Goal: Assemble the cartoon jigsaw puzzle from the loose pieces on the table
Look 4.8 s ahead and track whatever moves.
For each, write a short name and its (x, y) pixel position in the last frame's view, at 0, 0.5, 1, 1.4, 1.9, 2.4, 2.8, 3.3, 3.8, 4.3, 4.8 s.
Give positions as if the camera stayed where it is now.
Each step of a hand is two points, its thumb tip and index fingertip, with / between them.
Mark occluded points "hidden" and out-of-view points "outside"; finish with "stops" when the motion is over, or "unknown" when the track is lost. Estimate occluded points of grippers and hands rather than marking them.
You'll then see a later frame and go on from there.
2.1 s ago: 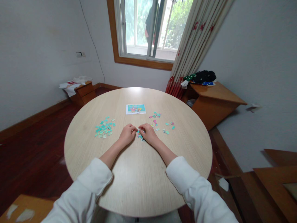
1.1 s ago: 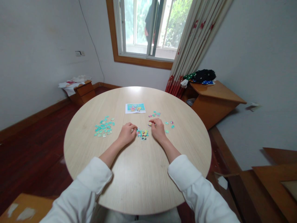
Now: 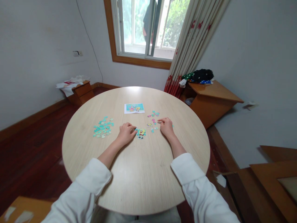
teal and pink jigsaw piece: (153, 131) (153, 131) (153, 131) (153, 131) (152, 130) (152, 130) (152, 128) (153, 124) (152, 124) (152, 123) (142, 128)
right hand: (163, 123)/(157, 121) (166, 122)/(161, 122) (153, 133)/(153, 129) (153, 132)/(153, 130) (153, 133)/(153, 130) (152, 133)/(151, 129) (152, 131)/(151, 129) (153, 125)/(150, 123) (152, 123)/(151, 122) (152, 121)/(152, 120) (142, 128)/(142, 126)

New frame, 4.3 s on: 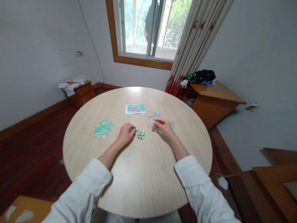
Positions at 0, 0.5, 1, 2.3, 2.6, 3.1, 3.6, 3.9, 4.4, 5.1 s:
teal and pink jigsaw piece: (153, 124) (143, 129) (143, 130) (142, 129) stops
left hand: (135, 129)/(136, 130) (142, 130)/(141, 132) (143, 131)/(142, 133) (142, 130)/(141, 130) (142, 130)/(141, 130) (142, 130)/(140, 129) (142, 130)/(140, 130) (142, 129)/(139, 130) (143, 131)/(141, 133) (141, 130)/(140, 132)
right hand: (153, 122)/(153, 121) (143, 129)/(143, 127) (143, 128)/(142, 127) (144, 129)/(143, 128) (144, 129)/(143, 128) (144, 129)/(142, 128) (144, 129)/(142, 128) (143, 129)/(142, 128) (144, 128)/(144, 127) (141, 130)/(143, 126)

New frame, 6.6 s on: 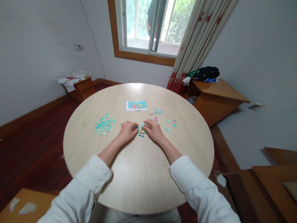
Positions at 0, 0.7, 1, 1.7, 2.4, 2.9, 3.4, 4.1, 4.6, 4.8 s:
right hand: (143, 127)/(142, 123) (141, 128)/(140, 126) (141, 129)/(140, 126) (144, 128)/(139, 128) (143, 130)/(138, 129) (143, 129)/(139, 128) (149, 125)/(145, 124) (156, 122)/(152, 121) (158, 122)/(154, 121) (159, 122)/(155, 120)

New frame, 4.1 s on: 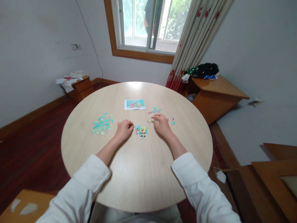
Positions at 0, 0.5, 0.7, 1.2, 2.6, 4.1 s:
teal and white jigsaw piece: (164, 126) (164, 126) (164, 126) (164, 126) (163, 127) (157, 120)
right hand: (155, 120)/(150, 119) (157, 120)/(152, 119) (158, 120)/(153, 119) (163, 120)/(159, 119) (162, 127)/(162, 125) (157, 121)/(156, 119)

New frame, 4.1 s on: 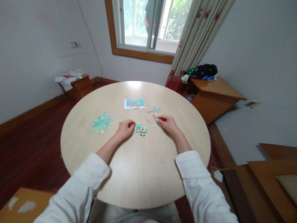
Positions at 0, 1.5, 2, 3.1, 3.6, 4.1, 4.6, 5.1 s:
teal and white jigsaw piece: (157, 120) (141, 125) (141, 125) (136, 118) (136, 117) (131, 118) (128, 139) (127, 146)
left hand: (133, 125)/(136, 126) (140, 129)/(141, 129) (140, 129)/(141, 129) (135, 121)/(135, 121) (136, 120)/(135, 120) (131, 117)/(130, 117) (132, 117)/(129, 116) (130, 117)/(128, 116)
right hand: (157, 121)/(155, 119) (142, 126)/(142, 124) (142, 125)/(142, 124) (143, 123)/(142, 122) (144, 123)/(142, 122) (144, 123)/(142, 122) (144, 123)/(142, 122) (127, 147)/(126, 142)

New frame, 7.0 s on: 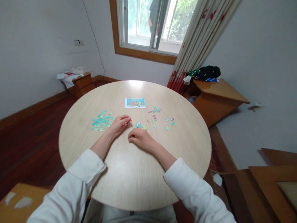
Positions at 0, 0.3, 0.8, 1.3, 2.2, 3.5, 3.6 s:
teal and white jigsaw piece: (129, 140) (136, 125) (137, 124) (137, 124) (137, 126) stops
left hand: (132, 119)/(130, 119) (136, 124)/(133, 127) (137, 125)/(135, 126) (137, 123)/(135, 126) (138, 125)/(136, 127) (138, 127)/(135, 126) (138, 128)/(135, 126)
right hand: (129, 140)/(129, 141) (136, 128)/(135, 129) (139, 124)/(137, 122) (137, 125)/(135, 122) (139, 125)/(137, 125) stops

